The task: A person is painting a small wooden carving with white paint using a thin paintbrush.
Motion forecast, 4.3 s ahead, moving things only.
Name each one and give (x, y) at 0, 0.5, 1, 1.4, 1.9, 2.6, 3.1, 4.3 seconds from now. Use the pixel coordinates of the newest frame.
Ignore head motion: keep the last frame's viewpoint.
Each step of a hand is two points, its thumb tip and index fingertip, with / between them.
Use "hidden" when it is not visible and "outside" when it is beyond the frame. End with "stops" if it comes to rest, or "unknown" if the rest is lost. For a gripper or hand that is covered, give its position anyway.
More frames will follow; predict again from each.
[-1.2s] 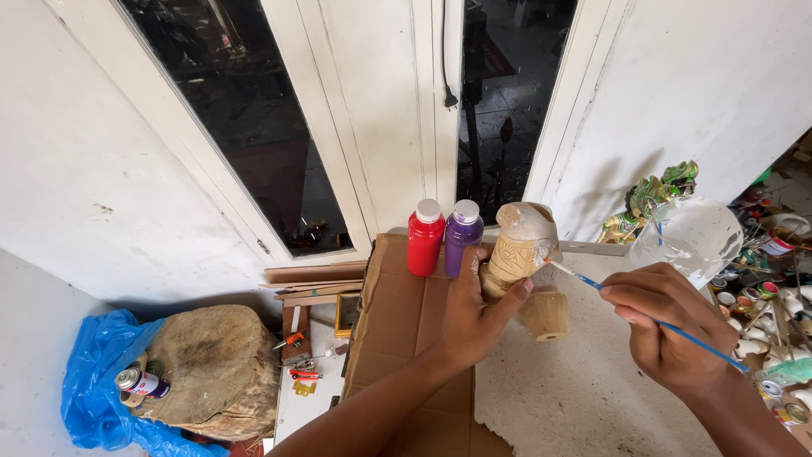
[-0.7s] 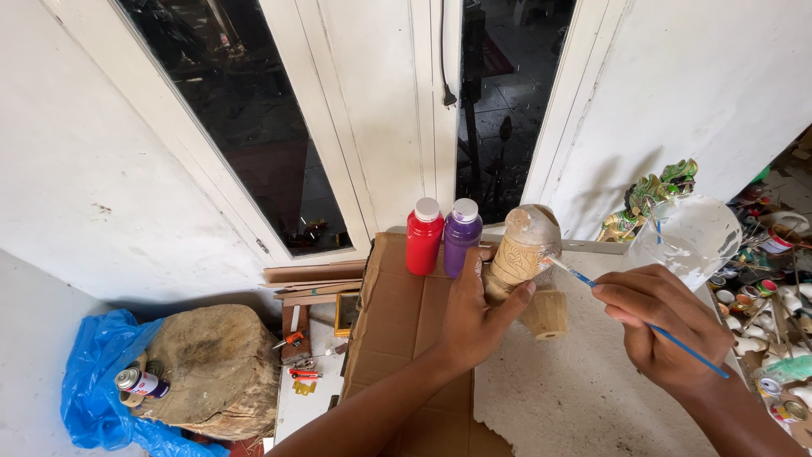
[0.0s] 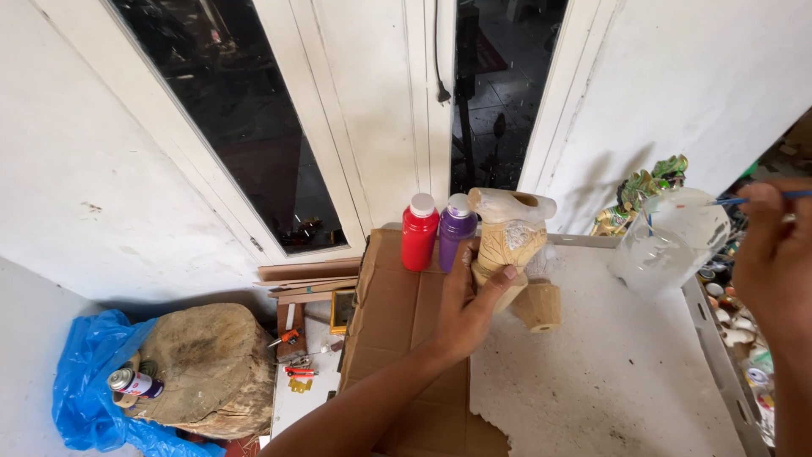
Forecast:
thin blue paintbrush: (759, 198) (703, 218) (759, 202) (648, 298) (614, 301) (623, 287) (635, 289) (646, 294)
left hand: (512, 270)/(503, 241) (503, 275)/(501, 251) (519, 281)/(504, 250) (514, 274)/(508, 241) (515, 281)/(505, 250) (516, 284)/(509, 249) (518, 287)/(510, 249) (519, 292)/(511, 258)
right hand: (765, 193)/(755, 194) (700, 212)/(706, 221) (756, 195)/(742, 191) (634, 288)/(617, 282) (593, 295)/(580, 283) (615, 279)/(595, 267) (623, 278)/(601, 267) (631, 283)/(606, 271)

